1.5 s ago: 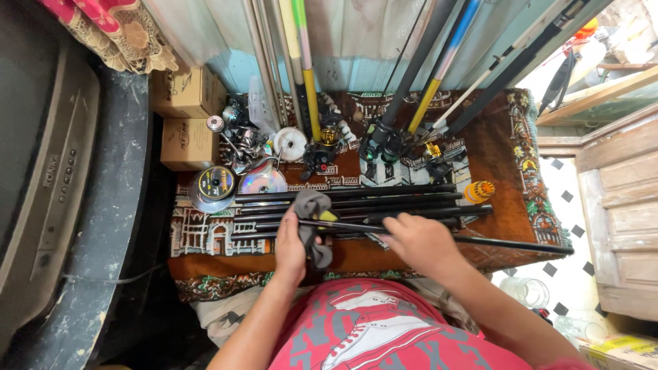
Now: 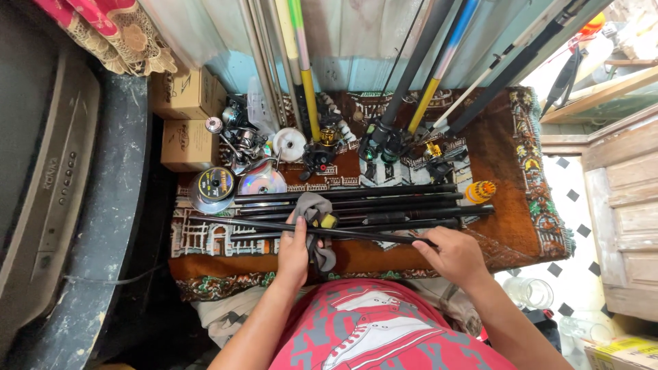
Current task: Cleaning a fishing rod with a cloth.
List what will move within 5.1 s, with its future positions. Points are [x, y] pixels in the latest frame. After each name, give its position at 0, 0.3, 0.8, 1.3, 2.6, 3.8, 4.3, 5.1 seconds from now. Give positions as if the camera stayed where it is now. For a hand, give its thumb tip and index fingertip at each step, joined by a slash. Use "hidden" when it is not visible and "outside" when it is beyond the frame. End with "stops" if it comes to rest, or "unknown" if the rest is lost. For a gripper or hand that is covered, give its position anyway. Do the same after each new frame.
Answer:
black fishing rod section: [317, 231] [292, 228] [281, 224] [281, 224] [278, 217] [304, 231] [347, 227] [396, 229]
gray cleaning cloth: [314, 220] [339, 223] [361, 233] [362, 237] [356, 235] [344, 220] [330, 219] [337, 219]
left hand: [300, 218]/[301, 206] [330, 225]/[326, 207] [356, 237]/[352, 215] [367, 249]/[355, 219] [359, 243]/[349, 221] [342, 223]/[334, 207] [322, 215]/[318, 202] [324, 215]/[322, 203]
right hand: [415, 245]/[423, 243] [400, 250]/[405, 255] [389, 254]/[389, 252] [387, 253]/[383, 261] [385, 249]/[387, 272] [405, 228]/[397, 223] [422, 212]/[405, 215] [397, 229]/[388, 221]

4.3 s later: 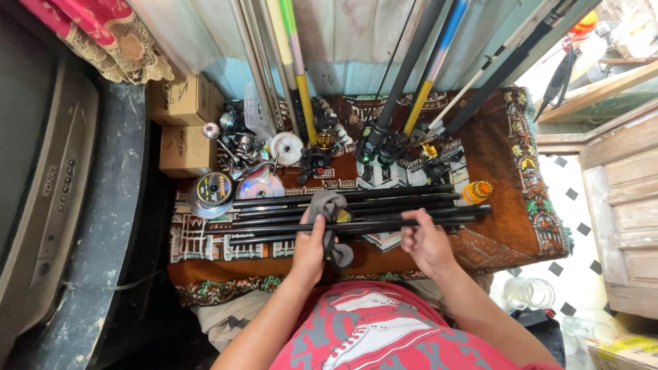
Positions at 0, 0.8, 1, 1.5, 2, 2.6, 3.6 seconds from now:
black fishing rod section: [344, 226] [394, 228] [414, 220] [432, 217] [439, 214] [389, 226] [306, 234]
gray cleaning cloth: [328, 219] [334, 218] [322, 214] [323, 215] [332, 217] [307, 219] [337, 222]
left hand: [319, 215]/[316, 202] [322, 215]/[320, 202] [308, 212]/[307, 201] [308, 213]/[309, 202] [321, 219]/[318, 202] [285, 218]/[294, 208] [334, 226]/[325, 210]
right hand: [420, 210]/[403, 214] [395, 228]/[386, 220] [417, 214]/[406, 215] [417, 215]/[409, 213] [428, 211]/[421, 213] [433, 218]/[420, 210] [406, 224]/[392, 223]

